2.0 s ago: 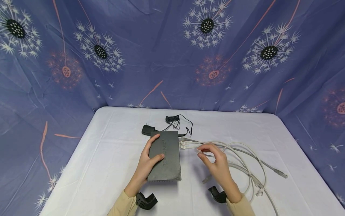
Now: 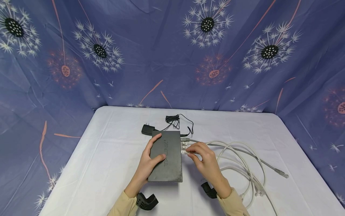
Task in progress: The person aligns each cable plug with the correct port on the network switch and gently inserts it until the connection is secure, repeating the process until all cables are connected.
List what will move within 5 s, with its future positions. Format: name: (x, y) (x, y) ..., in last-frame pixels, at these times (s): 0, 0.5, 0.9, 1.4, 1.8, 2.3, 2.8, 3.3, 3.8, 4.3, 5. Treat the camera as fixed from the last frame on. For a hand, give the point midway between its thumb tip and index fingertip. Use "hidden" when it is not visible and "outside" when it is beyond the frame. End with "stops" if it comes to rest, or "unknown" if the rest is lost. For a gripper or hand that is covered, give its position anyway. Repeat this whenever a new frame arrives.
right hand: (190, 153) (190, 153) (189, 153) (189, 153) (189, 153) (188, 153) (188, 151) (194, 151) (202, 154) (208, 160) (211, 172)

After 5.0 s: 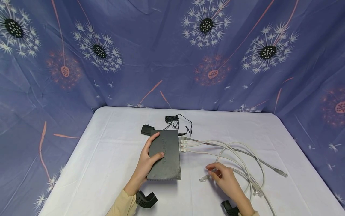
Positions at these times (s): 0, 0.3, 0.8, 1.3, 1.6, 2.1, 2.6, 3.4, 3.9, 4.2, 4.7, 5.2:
short light gray ethernet cable: (234, 169) (234, 169) (234, 170) (235, 167) (236, 166) (236, 166) (234, 165) (231, 167) (225, 157) (220, 153) (218, 155) (218, 155)
right hand: (210, 171) (210, 173) (210, 174) (212, 171) (212, 169) (212, 166) (207, 164) (203, 161) (197, 159) (193, 158) (191, 158) (191, 157)

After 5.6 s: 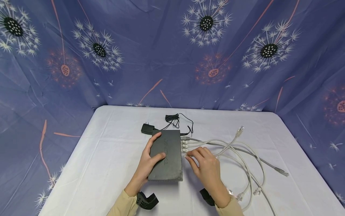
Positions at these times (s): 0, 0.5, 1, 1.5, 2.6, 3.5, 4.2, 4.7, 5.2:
right hand: (190, 156) (189, 156) (189, 155) (190, 155) (192, 155) (211, 162) (221, 171) (225, 182) (227, 187)

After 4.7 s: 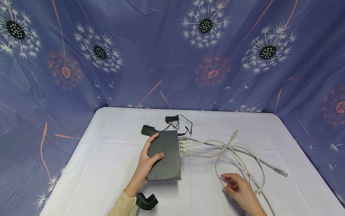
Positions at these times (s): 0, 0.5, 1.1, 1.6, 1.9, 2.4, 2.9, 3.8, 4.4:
white ethernet cable: (240, 143) (241, 144) (240, 144) (240, 143) (239, 144) (238, 144) (237, 146) (232, 150) (234, 150)
right hand: (226, 183) (228, 188) (228, 185) (227, 179) (225, 175) (219, 171) (214, 165) (199, 161) (194, 161)

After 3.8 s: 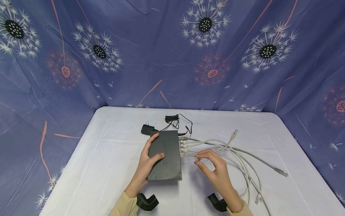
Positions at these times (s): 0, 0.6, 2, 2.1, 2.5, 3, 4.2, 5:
white ethernet cable: (232, 149) (234, 149) (235, 156) (235, 155) (236, 155) (236, 156) (235, 157) (234, 148)
right hand: (198, 161) (194, 161) (189, 161) stops

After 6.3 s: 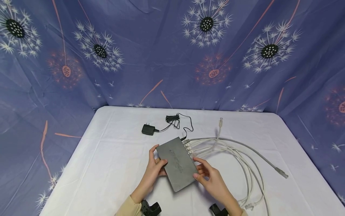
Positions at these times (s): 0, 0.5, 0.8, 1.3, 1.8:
dark gray network switch: (177, 164) (181, 166) (184, 166) stops
left hand: (165, 153) (170, 160) (171, 162) stops
right hand: (196, 167) (201, 166) (202, 163) stops

